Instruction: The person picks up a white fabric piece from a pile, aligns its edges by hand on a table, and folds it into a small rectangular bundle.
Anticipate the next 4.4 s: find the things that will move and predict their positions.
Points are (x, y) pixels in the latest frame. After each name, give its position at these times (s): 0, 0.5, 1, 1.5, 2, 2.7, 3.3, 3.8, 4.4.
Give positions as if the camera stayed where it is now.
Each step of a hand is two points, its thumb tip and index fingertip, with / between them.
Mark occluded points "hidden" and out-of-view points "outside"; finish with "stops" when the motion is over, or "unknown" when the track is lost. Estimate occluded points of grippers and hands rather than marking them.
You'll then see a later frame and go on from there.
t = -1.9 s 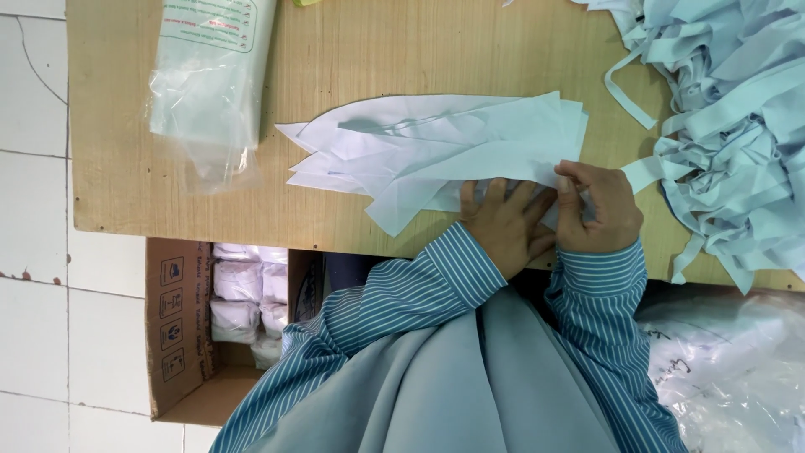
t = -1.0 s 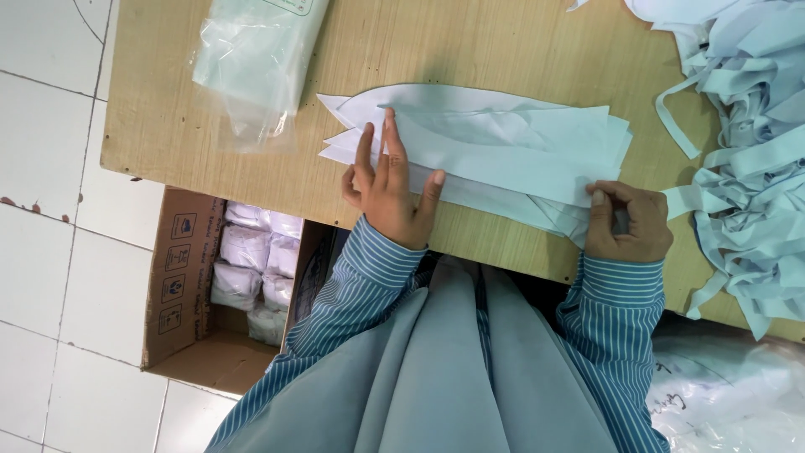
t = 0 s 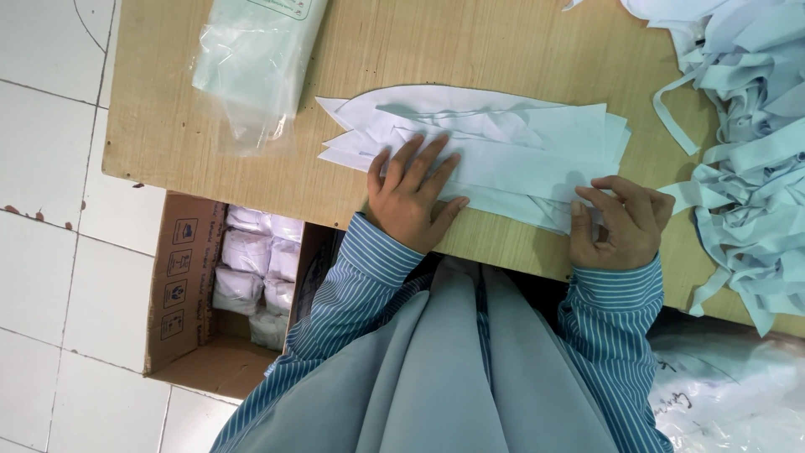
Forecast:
short white fabric strip: (680, 195) (680, 195) (680, 195) (683, 224) (685, 258) (660, 262) (660, 275) (634, 261) (539, 132)
left hand: (469, 198)/(457, 157) (468, 198)/(458, 157) (581, 226)/(586, 219) (658, 226)/(653, 215) (672, 243)/(674, 237) (658, 270)/(680, 239) (641, 273)/(626, 267) (591, 252)/(599, 232) (475, 108)/(468, 92)
right hand: (584, 196)/(582, 189) (579, 195)/(582, 193) (735, 252)/(719, 245) (749, 255)/(730, 248) (678, 262)/(692, 230) (662, 256)/(671, 250) (677, 272)/(674, 261) (690, 260)/(694, 242) (623, 141)/(630, 133)

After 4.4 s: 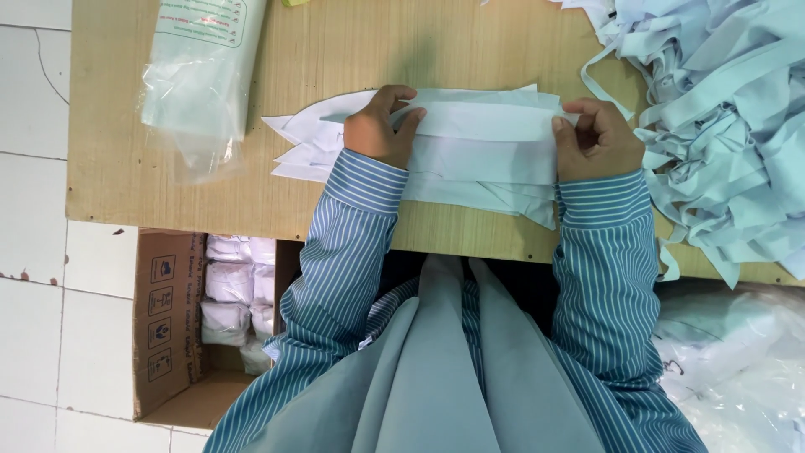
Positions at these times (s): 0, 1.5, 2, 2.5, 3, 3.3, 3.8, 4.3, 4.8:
tapered white fabric strip: hidden hidden (702, 93) (739, 93) (743, 127) (748, 141) (802, 207) hidden hidden
long narrow white fabric strip: hidden hidden hidden hidden hidden hidden hidden (672, 172) (683, 197)
left hand: (419, 109)/(410, 95) (489, 169)/(494, 138) (663, 134)/(660, 115) (675, 141)/(665, 140) (646, 220)/(629, 214) (654, 220)/(629, 223) (635, 169)/(654, 152) (659, 179)/(648, 174) (665, 191)/(664, 187)
right hand: (560, 118)/(565, 110) (563, 222)/(551, 217) (663, 217)/(656, 207) (714, 170)/(705, 155) (694, 172)/(699, 161) (696, 177)/(705, 166) (763, 225)/outside (727, 215)/(803, 212) (701, 191)/(705, 181)

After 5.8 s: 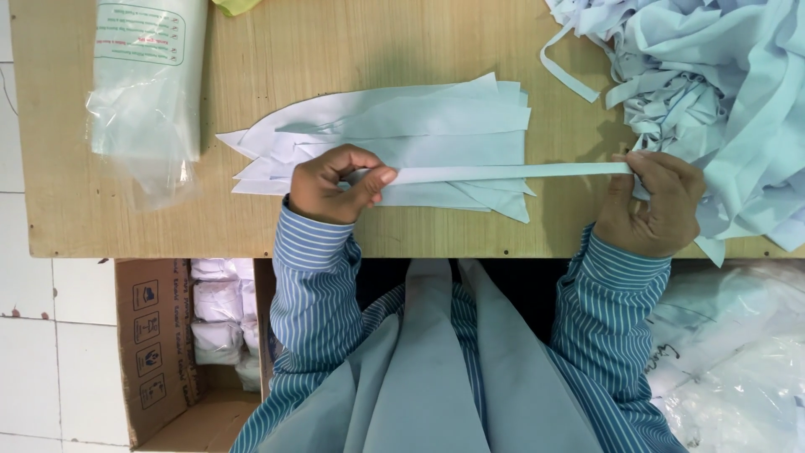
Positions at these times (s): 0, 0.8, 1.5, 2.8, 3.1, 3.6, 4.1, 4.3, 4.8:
long narrow white fabric strip: (509, 172) (461, 170) (445, 151) (442, 148) (414, 154) (409, 158) (408, 152) (445, 152) (431, 154)
left hand: (392, 172)/(382, 175) (278, 148)/(276, 155) (262, 142)/(254, 149) (546, 196)/(525, 147) (538, 192)/(532, 158) (514, 188)/(517, 163) (502, 172)/(515, 167) (415, 167)/(424, 159) (331, 160)/(329, 161)
right hand: (629, 159)/(633, 157) (602, 166)/(587, 148) (614, 159)/(616, 138) (570, 142)/(570, 138) (445, 163)/(444, 145) (420, 198)/(408, 178) (535, 138)/(544, 131) (531, 144)/(542, 134) (543, 142)/(546, 142)

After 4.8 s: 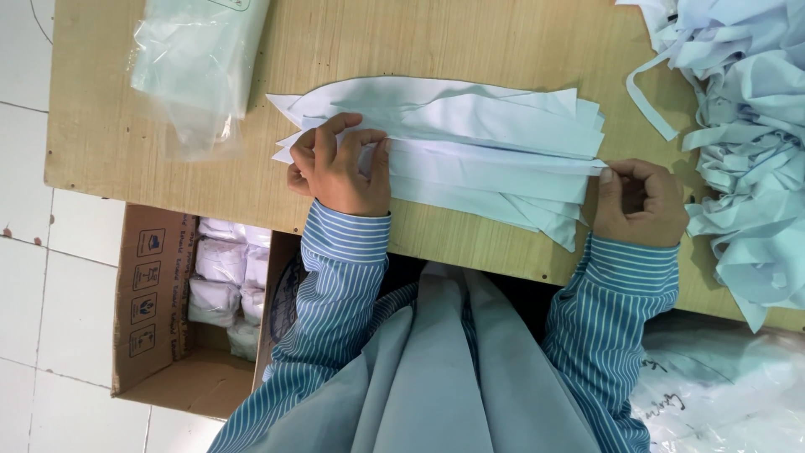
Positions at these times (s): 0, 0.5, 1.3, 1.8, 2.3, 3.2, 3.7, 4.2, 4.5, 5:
stack of white fabric pieces: (448, 150) (448, 150) (448, 150) (436, 149) (438, 151) (444, 148) (447, 146) (452, 132) (458, 123) (469, 113)
long narrow white fabric strip: (478, 154) (476, 147) (462, 142) (458, 144) hidden hidden hidden hidden hidden hidden
left hand: (382, 142)/(381, 142) (353, 129)/(350, 119) (329, 142)/(332, 137) (311, 169)/(310, 165) (310, 147)/(307, 152) (363, 187)/(352, 166) (380, 168)/(372, 171) (367, 127)/(372, 134) (383, 103)/(383, 103) (391, 79)/(387, 78)
right hand: (608, 167)/(611, 168) (601, 168)/(606, 168) (595, 174)/(606, 173) (553, 228)/(557, 215) (574, 210)/(568, 208) (525, 230)/(541, 210) (535, 206)/(547, 207) (567, 173)/(573, 170) (574, 141)/(577, 141) (579, 109)/(581, 107)

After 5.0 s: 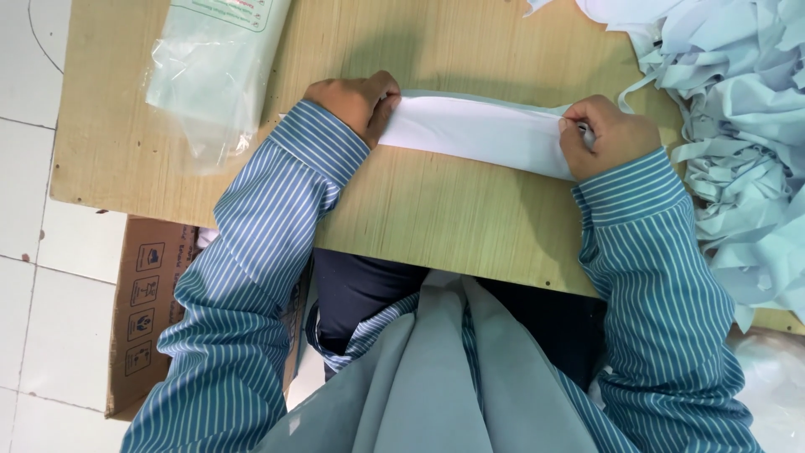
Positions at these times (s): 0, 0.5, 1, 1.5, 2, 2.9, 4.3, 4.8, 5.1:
stack of white fabric pieces: (465, 128) (461, 126) (452, 128) (458, 125) (479, 136) (503, 143) (496, 166) stops
left hand: (392, 97)/(387, 96) (385, 91)/(375, 85) (450, 190)/(449, 141) (360, 107)/(380, 107) (378, 72)/(403, 56) (491, 56)/(491, 13) (459, 277)/(469, 265) (458, 258)/(469, 251) (462, 251)/(467, 242)
right hand: (567, 124)/(568, 123) (560, 119)/(566, 119) (555, 124)/(564, 106) (554, 139)/(569, 121) (548, 203)/(562, 196) (494, 277)/(492, 245) (492, 264)/(483, 246) (477, 272)/(476, 253) (488, 259)/(482, 245)

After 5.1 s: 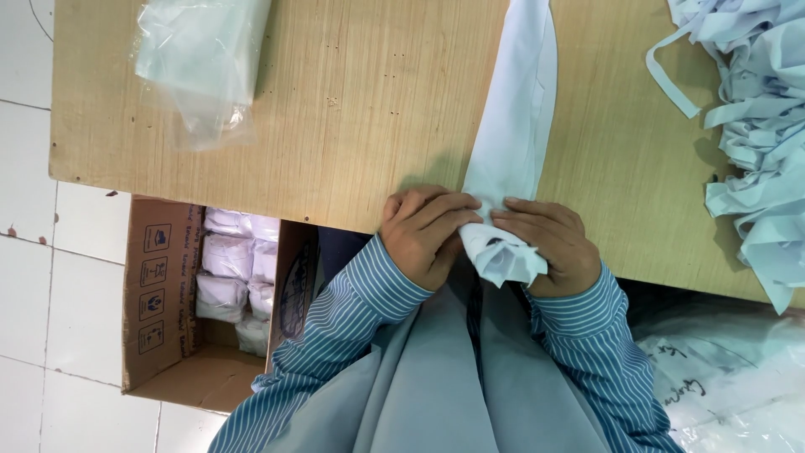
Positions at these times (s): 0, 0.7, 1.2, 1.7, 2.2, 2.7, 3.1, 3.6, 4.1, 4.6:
stack of white fabric pieces: (513, 131) (515, 136) (516, 134) (511, 134) (510, 126) (506, 167) (505, 168) (516, 146) (512, 152) (508, 145)
left hand: (472, 227)/(477, 218) (483, 171)/(466, 170) (484, 165)/(466, 137) (479, 164)/(466, 156) (482, 162)/(483, 145) (471, 193)/(482, 179) (480, 215)/(481, 178) (490, 180)/(470, 153) (491, 176)/(475, 160) (491, 148)/(471, 137)
right hand: (500, 235)/(493, 220) (520, 176)/(521, 184) (527, 176)/(538, 173) (532, 199)/(521, 183) (469, 224)/(492, 161) (481, 238)/(488, 199) (496, 221)/(498, 191) (528, 180)/(531, 164) (521, 174)/(550, 151) (533, 142)/(545, 135)

